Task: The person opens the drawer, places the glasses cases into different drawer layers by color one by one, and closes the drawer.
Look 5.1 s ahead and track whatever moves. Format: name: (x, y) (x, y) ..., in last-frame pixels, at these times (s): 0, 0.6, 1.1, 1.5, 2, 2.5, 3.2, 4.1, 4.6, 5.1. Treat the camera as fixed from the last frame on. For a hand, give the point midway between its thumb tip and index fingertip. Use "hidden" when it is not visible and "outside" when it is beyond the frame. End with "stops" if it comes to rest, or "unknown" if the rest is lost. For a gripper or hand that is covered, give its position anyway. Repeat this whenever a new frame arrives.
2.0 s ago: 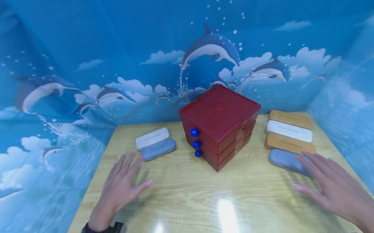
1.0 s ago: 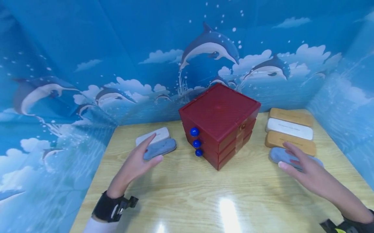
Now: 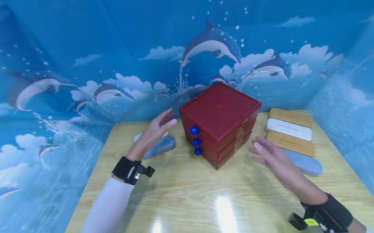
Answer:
red three-drawer cabinet: (220, 117) (220, 117) (221, 118) (220, 118) (217, 117) (213, 116) (212, 114) (214, 111) stops
left hand: (173, 115) (183, 104) (193, 113) (193, 115) (193, 117) (193, 119) (194, 119) (197, 116) stops
right hand: (256, 141) (240, 140) (228, 135) (224, 132) (226, 128) (230, 124) (231, 116) (233, 109) (235, 110) (233, 139)

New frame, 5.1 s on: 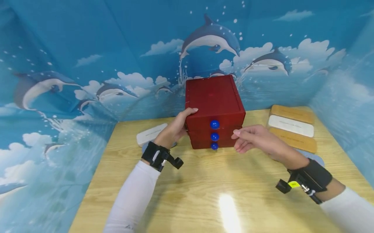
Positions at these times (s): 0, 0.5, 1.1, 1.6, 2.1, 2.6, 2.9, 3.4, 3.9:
red drawer with blue knob: (216, 122) (216, 122) (215, 121) (216, 128) (218, 132) (219, 136) (219, 138) (220, 141) (219, 143)
right hand: (234, 135) (212, 125) (211, 126) (212, 136) (214, 146) (216, 153) (216, 159) (217, 165) (216, 169)

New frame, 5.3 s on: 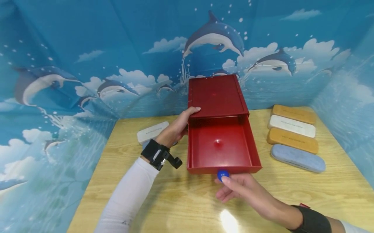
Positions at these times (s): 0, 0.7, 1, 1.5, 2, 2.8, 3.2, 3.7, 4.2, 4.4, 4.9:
blue glasses case: (298, 158) (298, 158) (298, 158) (298, 158) (295, 159) (295, 160) (293, 161) (293, 161) (294, 151) (295, 147) (295, 132)
right hand: (219, 182) (231, 187) (243, 175) (271, 159) (284, 158) (285, 158) (285, 159) (285, 159) (286, 149) (286, 144) (285, 132)

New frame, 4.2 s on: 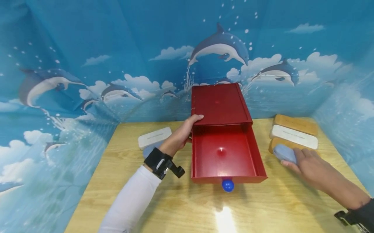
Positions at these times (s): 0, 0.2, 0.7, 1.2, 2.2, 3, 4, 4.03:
blue glasses case: (298, 160) (299, 156) (300, 141) (281, 133) (225, 135) (222, 141) stops
right hand: (288, 158) (289, 153) (289, 141) (271, 132) (216, 138) (212, 144) stops

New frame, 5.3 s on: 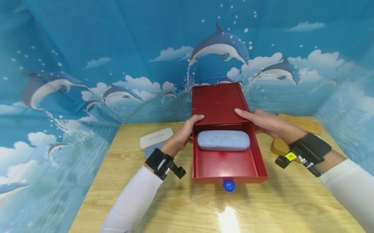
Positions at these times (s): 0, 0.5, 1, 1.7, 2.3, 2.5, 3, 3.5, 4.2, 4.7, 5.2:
blue glasses case: (162, 150) (162, 150) (162, 150) (162, 150) (163, 149) (164, 150) (165, 150) (166, 150) (167, 148) (164, 138) (171, 132)
left hand: (203, 119) (203, 119) (198, 119) (176, 139) (167, 149) (167, 149) (169, 148) (170, 147) (170, 145) (167, 135) (176, 128)

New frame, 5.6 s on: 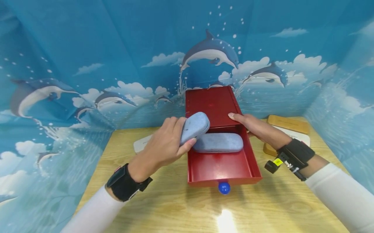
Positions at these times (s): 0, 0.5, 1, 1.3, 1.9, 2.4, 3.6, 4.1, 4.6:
blue glasses case: (182, 136) (209, 141) (220, 148) (223, 158) (221, 165) (220, 166) stops
left hand: (190, 130) (217, 140) (229, 149) (230, 157) (227, 168) (224, 171) (228, 166) (225, 210) (227, 207)

